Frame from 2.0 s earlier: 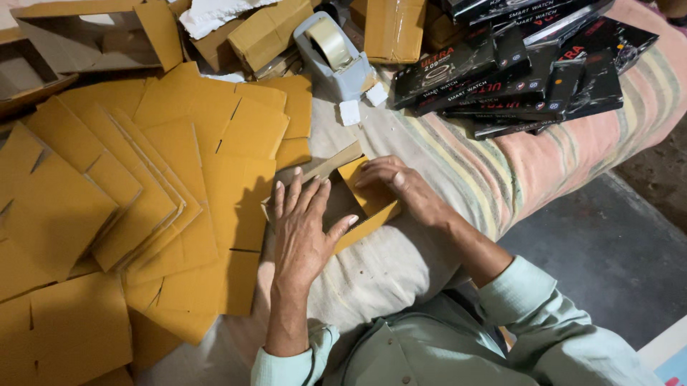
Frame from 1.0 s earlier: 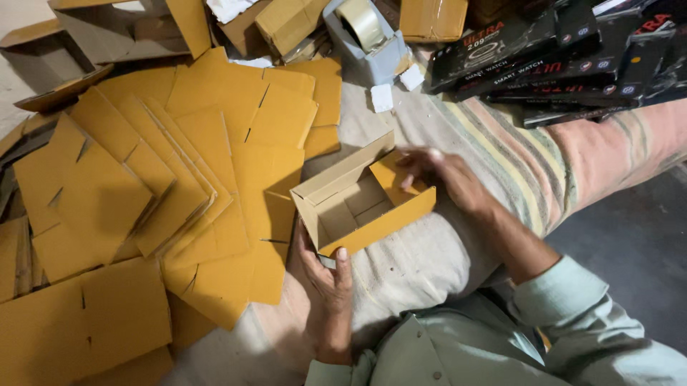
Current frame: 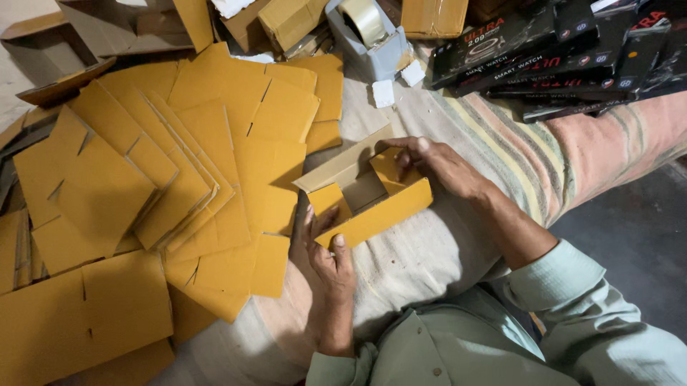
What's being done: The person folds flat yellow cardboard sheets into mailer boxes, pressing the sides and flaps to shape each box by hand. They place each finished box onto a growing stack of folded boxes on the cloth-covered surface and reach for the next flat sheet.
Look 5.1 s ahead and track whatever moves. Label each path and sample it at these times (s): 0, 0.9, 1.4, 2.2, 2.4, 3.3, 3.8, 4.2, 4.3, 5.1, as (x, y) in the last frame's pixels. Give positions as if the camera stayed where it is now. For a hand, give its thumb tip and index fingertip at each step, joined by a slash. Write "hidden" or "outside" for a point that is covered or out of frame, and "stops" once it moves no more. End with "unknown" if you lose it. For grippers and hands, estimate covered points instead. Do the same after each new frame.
left hand: (341, 234)/(337, 214) (333, 225)/(293, 200) (333, 230)/(300, 203) (378, 189)/(340, 165) (400, 170)/(372, 146) (352, 174)/(344, 168) (338, 178)/(333, 177) (330, 170)/(326, 182) (334, 169)/(329, 182) (343, 170)/(341, 179)
right hand: (416, 147)/(386, 146) (400, 167)/(388, 134) (367, 196)/(372, 155) (366, 188)/(370, 151) (387, 175)/(390, 135) (362, 177)/(363, 159) (348, 174)/(353, 166) (354, 164)/(366, 162) (350, 167)/(361, 164) (350, 182)/(357, 170)

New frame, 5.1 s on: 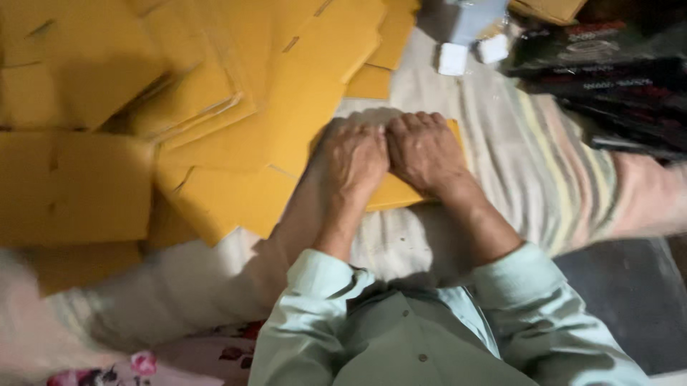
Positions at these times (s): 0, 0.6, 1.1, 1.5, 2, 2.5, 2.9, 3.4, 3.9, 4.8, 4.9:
yellow cardboard mailer box: (395, 165) (397, 169) (388, 171) (393, 174) (388, 221) (381, 220) (385, 216) (391, 208) (383, 210) (377, 212) (375, 212)
left hand: (380, 128)/(372, 138) (384, 137)/(374, 141) (376, 135)/(363, 137) (398, 224)/(380, 151) (383, 266)/(377, 191) (374, 265)/(344, 197) (392, 264)/(372, 195) (383, 205)/(363, 169) (364, 200)/(348, 173) (353, 184)/(338, 186) (350, 186)/(336, 186)
right hand: (385, 144)/(396, 134) (390, 148)/(404, 141) (397, 141)/(411, 130) (404, 212)/(409, 138) (396, 263)/(393, 188) (406, 262)/(421, 183) (401, 257)/(405, 188) (399, 207)/(421, 162) (409, 194)/(428, 155) (405, 172)/(421, 155) (403, 174)/(419, 158)

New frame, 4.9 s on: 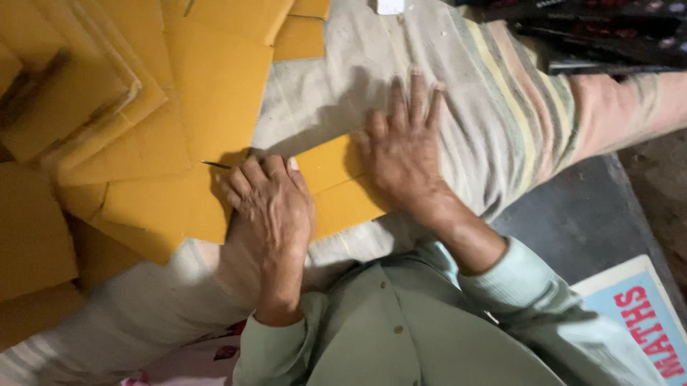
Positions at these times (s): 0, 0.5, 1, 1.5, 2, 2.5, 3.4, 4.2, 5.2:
yellow cardboard mailer box: (333, 187) (326, 192) (336, 188) (336, 190) (344, 177) (335, 175) (342, 177) (342, 186) (276, 109)
left hand: (298, 163)/(284, 165) (296, 155)/(286, 165) (309, 149)/(299, 157) (318, 165)/(302, 156) (348, 231)/(321, 152) (344, 222)/(308, 159) (319, 177)/(293, 139) (294, 188)/(256, 161) (250, 148)/(255, 134)
right hand: (355, 138)/(369, 116) (333, 145)/(343, 139) (350, 135)/(361, 133) (352, 155)/(363, 124) (348, 230)/(345, 141) (383, 191)/(371, 129) (365, 169)/(382, 112) (392, 157)/(410, 111) (363, 95)/(331, 98)

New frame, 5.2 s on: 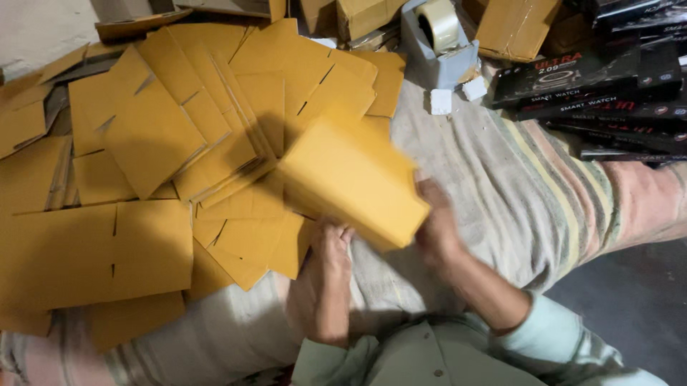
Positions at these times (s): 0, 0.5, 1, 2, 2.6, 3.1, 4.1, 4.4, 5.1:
yellow cardboard mailer box blank: (288, 193) (288, 193) (405, 207) (402, 240) (401, 214) (407, 201) (404, 199) (401, 198) (400, 206)
left hand: (327, 211)/(331, 201) (306, 199)/(328, 185) (404, 259)/(408, 253) (331, 293)/(303, 233) (372, 277)/(335, 212) (385, 255)/(323, 190) (384, 251)/(329, 190) (380, 249)/(368, 205) (370, 231)/(359, 190)
right hand: (419, 175)/(394, 176) (335, 290)/(323, 278) (512, 193)/(503, 182) (512, 234)/(468, 169) (488, 254)/(463, 151) (468, 231)/(479, 158) (466, 234)/(445, 165) (457, 224)/(445, 163) (451, 200)/(442, 167)

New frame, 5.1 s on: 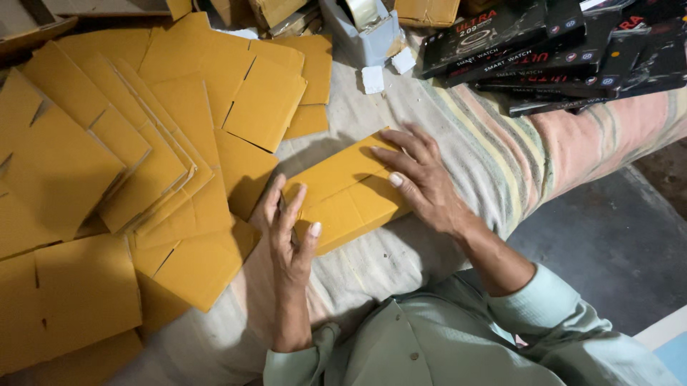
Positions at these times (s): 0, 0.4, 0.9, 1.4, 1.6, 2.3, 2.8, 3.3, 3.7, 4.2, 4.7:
left hand: (316, 225)/(296, 185) (309, 233)/(275, 190) (305, 233)/(283, 192) (336, 169)/(319, 156) (306, 182)/(295, 185) (298, 181)/(281, 168) (346, 173)/(324, 147) (319, 187)/(300, 164) (331, 183)/(312, 158) (316, 192)/(297, 169) (314, 209)/(276, 182)
right hand: (390, 179)/(377, 147) (315, 230)/(322, 167) (322, 194)/(325, 145) (377, 153)/(362, 116) (386, 172)/(365, 128) (387, 168)/(368, 128) (384, 172)/(373, 131) (366, 177)/(354, 141) (351, 177)/(342, 142) (358, 176)/(351, 142) (378, 176)/(394, 116)

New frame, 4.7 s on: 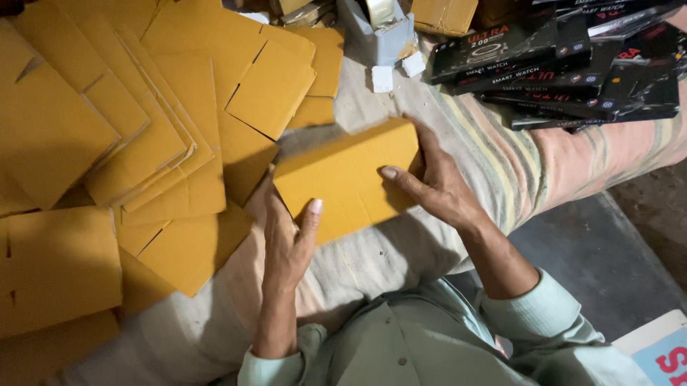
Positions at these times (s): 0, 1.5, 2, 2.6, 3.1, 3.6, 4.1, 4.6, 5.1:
yellow cardboard mailer box blank: (349, 180) (343, 193) (341, 183) (348, 183) (349, 182) (346, 185) (344, 184) (343, 182) (349, 188)
left hand: (318, 201)/(280, 171) (288, 245)/(299, 231) (291, 221)/(264, 180) (347, 210)/(305, 154) (352, 226)/(308, 154) (322, 215)/(269, 202) (308, 214)/(311, 203) (340, 202)/(285, 147) (322, 212)/(304, 178)
right hand: (387, 173)/(406, 117) (421, 231)/(405, 168) (398, 157)/(385, 124) (395, 146)/(384, 128) (388, 171)/(377, 133) (385, 170)/(396, 134) (398, 153)/(378, 144) (383, 168)/(383, 142) (316, 181)/(325, 139)

